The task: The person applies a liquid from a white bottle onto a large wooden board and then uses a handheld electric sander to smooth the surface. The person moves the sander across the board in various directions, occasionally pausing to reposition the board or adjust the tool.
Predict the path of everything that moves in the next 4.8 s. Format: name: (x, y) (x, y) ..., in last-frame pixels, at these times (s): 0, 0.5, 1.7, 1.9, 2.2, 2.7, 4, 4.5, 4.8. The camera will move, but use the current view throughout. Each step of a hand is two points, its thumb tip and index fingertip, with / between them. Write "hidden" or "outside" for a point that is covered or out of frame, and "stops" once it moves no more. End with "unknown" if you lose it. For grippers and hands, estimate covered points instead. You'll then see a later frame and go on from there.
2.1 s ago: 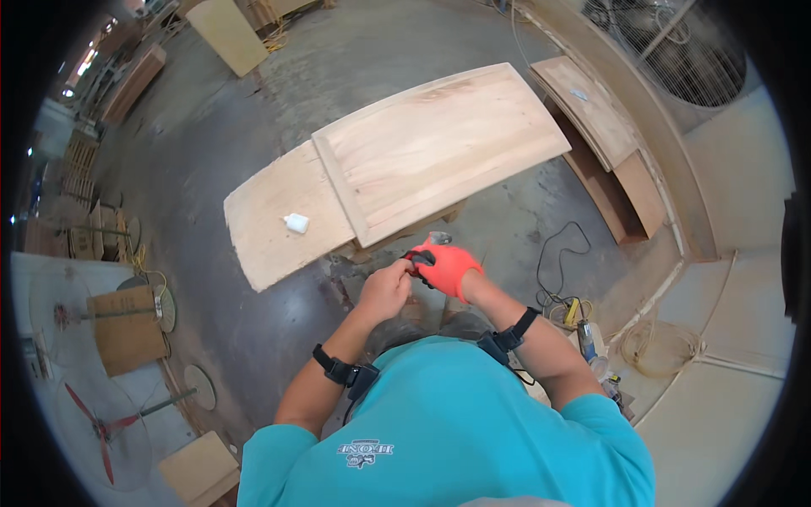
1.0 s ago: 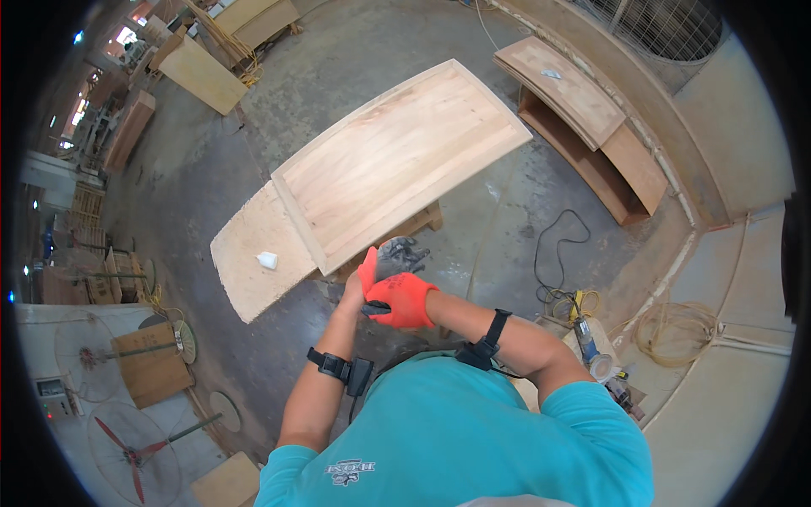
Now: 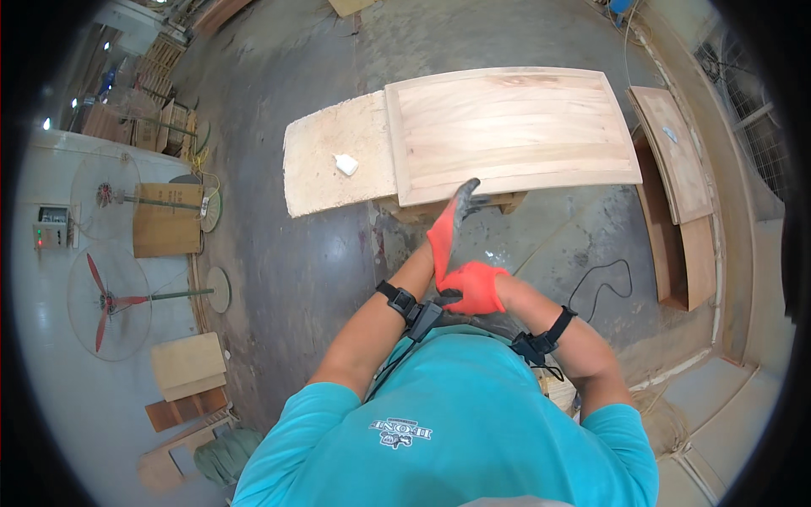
white glue bottle with nozzle: (346, 165) (346, 165) (408, 143) (436, 140) (452, 146) (440, 120) (431, 122) (450, 132) (519, 159)
left hand: (468, 193)/(485, 191) (420, 193)/(434, 193) (345, 147)/(338, 136) (355, 149)/(341, 133) (352, 146)/(339, 131) (349, 144)/(336, 129) (350, 146)/(337, 132) (345, 148)/(333, 133) (340, 148)/(331, 132)
right hand: (445, 307)/(449, 298) (410, 292)/(411, 285) (409, 156)/(415, 150) (440, 155)/(441, 148) (461, 159)/(462, 150) (451, 130)/(449, 125) (440, 135)/(440, 127) (454, 149)/(453, 140) (514, 179)/(519, 167)

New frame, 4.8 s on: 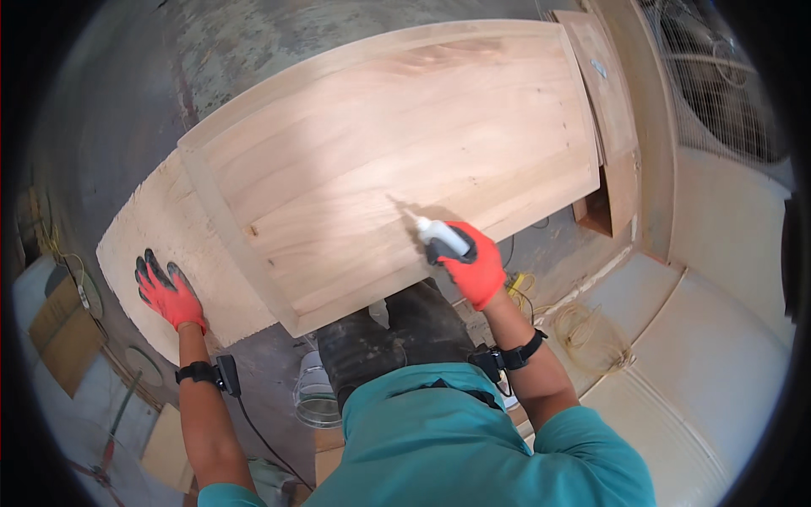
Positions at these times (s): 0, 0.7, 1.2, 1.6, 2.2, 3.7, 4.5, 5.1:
white glue bottle with nozzle: (444, 236) (487, 192) (483, 182) (549, 182) (517, 184) (412, 377) (448, 376) (316, 345)
red and white orbital sander with yellow pad: hidden hidden hidden hidden hidden (529, 417) (486, 372) (544, 350)
left hand: (170, 266)/(147, 251) (166, 269)/(145, 254) (166, 268)/(145, 253) (165, 267)/(145, 253) (170, 269)/(147, 255) (417, 387)/(422, 358) (445, 389)/(453, 367) (331, 363)/(316, 334)
right hand: (436, 259)/(439, 229) (477, 207)/(488, 186) (476, 195)/(486, 177) (542, 187)/(545, 182) (516, 188)/(506, 178) (410, 393)/(407, 366) (487, 364)/(478, 364) (535, 353)/(549, 338)

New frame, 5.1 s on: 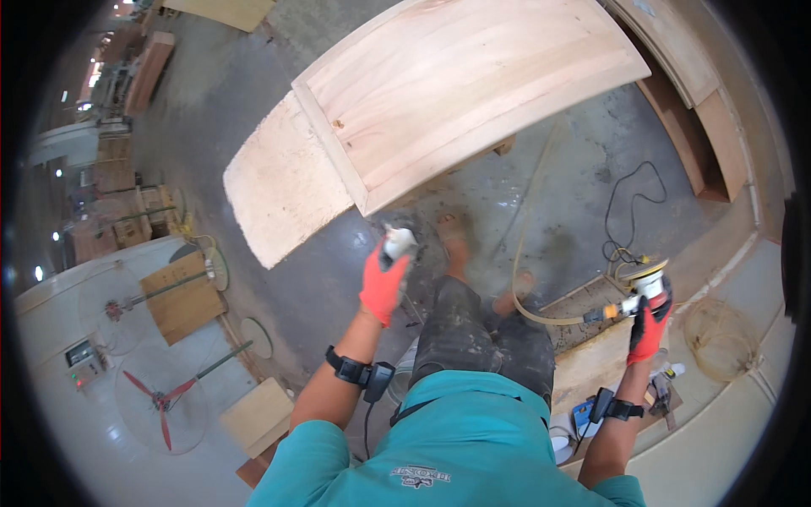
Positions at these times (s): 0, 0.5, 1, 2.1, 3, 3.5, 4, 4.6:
white glue bottle with nozzle: (398, 242) (423, 223) (439, 214) (382, 243) (383, 241) (378, 250) (380, 250) (387, 253)
red and white orbital sander with yellow pad: (648, 283) (547, 137) (521, 150) (472, 183) (443, 190) stops
left hand: (408, 258)/(401, 236) (421, 235)/(423, 221) (440, 222)/(440, 217) (383, 245)/(385, 243) (382, 245)/(384, 239) (378, 250)/(379, 247) (379, 252)/(380, 248) (387, 256)/(387, 249)
right hand: (645, 302)/(660, 284) (563, 151)/(575, 105) (545, 176)/(540, 123) (513, 207)/(499, 151) (487, 215)/(476, 156) stops

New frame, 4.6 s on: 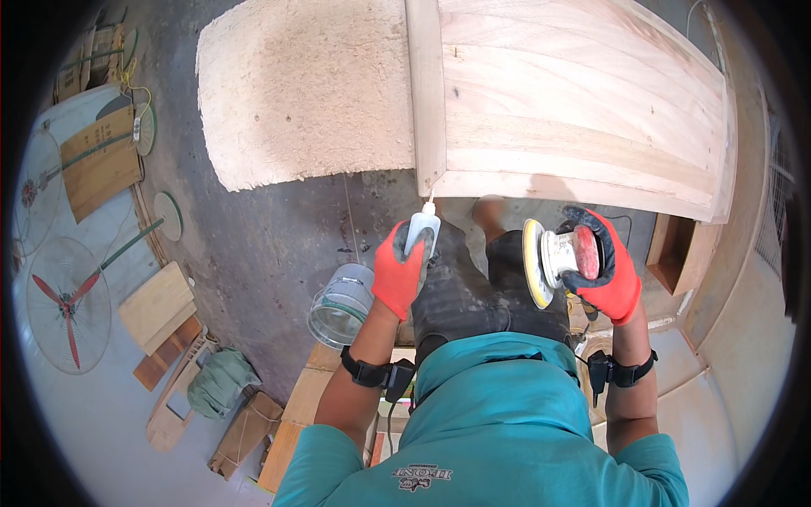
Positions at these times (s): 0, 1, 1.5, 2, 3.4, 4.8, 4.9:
white glue bottle with nozzle: (423, 232) (418, 232) (375, 203) (348, 195) (335, 137) (360, 91) (350, 88)
red and white orbital sander with yellow pad: (560, 259) (571, 218) (563, 205) (518, 197) (479, 57) outside outside
left hand: (425, 239)/(421, 225) (420, 238)/(416, 224) (378, 207)/(376, 196) (345, 200)/(346, 185) (344, 139)/(353, 122) (368, 90)/(381, 87) (359, 87)/(370, 81)
right hand: (564, 283)/(579, 218) (568, 238)/(594, 186) (560, 234)/(570, 186) (522, 230)/(514, 182) (491, 71)/(484, 15) outside outside

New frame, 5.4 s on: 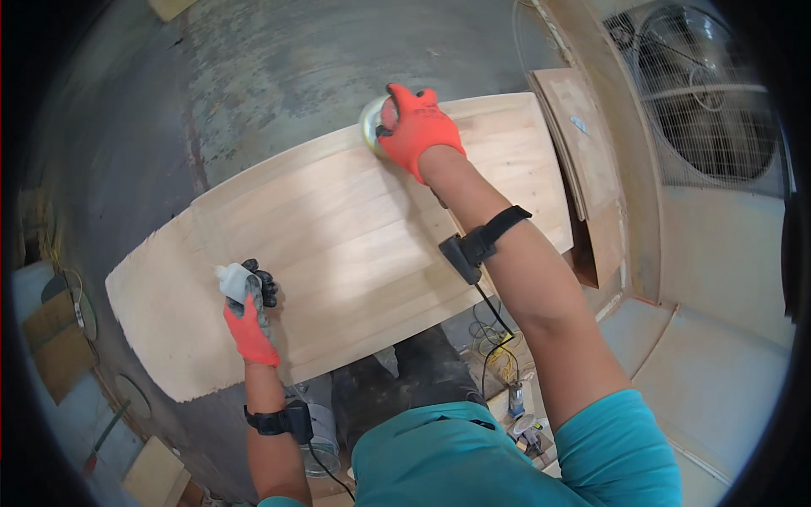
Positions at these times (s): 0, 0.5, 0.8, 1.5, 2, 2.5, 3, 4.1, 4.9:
white glue bottle with nozzle: (238, 283) (247, 257) (244, 255) (255, 243) (257, 242) (253, 244) (252, 246) (237, 254) (228, 259)
red and white orbital sander with yellow pad: (385, 124) (529, 114) (557, 196) (415, 309) (440, 210) (438, 203) (332, 241) (536, 182) (542, 222)
left hand: (249, 280)/(249, 265) (262, 252)/(265, 244) (259, 250)/(263, 243) (271, 243)/(276, 235) (271, 244)/(278, 235) (269, 248)/(273, 239) (267, 247)/(273, 239) (249, 253)/(256, 244) (242, 253)/(248, 248)
right hand: (384, 135)/(395, 93) (527, 121)/(543, 95) (555, 207)/(572, 180) (411, 337)/(413, 296) (440, 222)/(453, 190) (439, 217)/(454, 177) (338, 262)/(333, 218) (532, 194)/(552, 168) (538, 235)/(552, 204)

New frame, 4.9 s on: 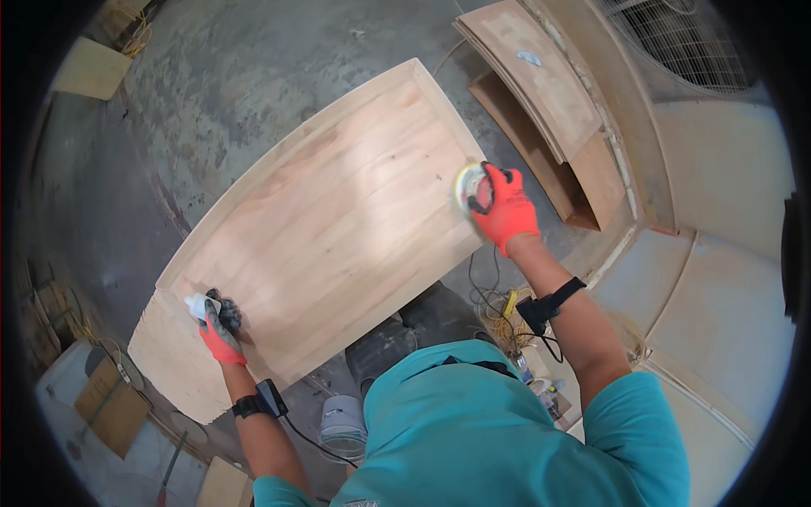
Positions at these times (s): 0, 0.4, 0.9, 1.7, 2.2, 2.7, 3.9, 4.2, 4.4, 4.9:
white glue bottle with nozzle: (201, 307) (202, 308) (204, 309) (207, 299) (186, 365) (203, 365) (279, 372) (279, 371) (279, 372) (272, 373)
red and white orbital sander with yellow pad: (476, 190) (453, 174) (433, 117) (491, 220) (337, 335) (230, 338) (324, 377) (325, 377) (311, 375) (280, 357)
left hand: (209, 300)/(215, 292) (209, 300)/(215, 292) (211, 302)/(217, 295) (212, 296)/(219, 285) (189, 361)/(190, 349) (210, 365)/(209, 366) (286, 382)/(281, 376) (286, 380)/(280, 374) (286, 381)/(281, 375) (279, 384)/(274, 376)
right hand: (475, 206)/(484, 167) (457, 193)/(464, 151) (434, 128)/(444, 91) (485, 232)/(503, 195) (350, 355)/(329, 323) (240, 342)/(217, 323) (344, 389)/(316, 365) (344, 390)/(315, 365) (330, 386)/(299, 361) (304, 368)/(270, 350)

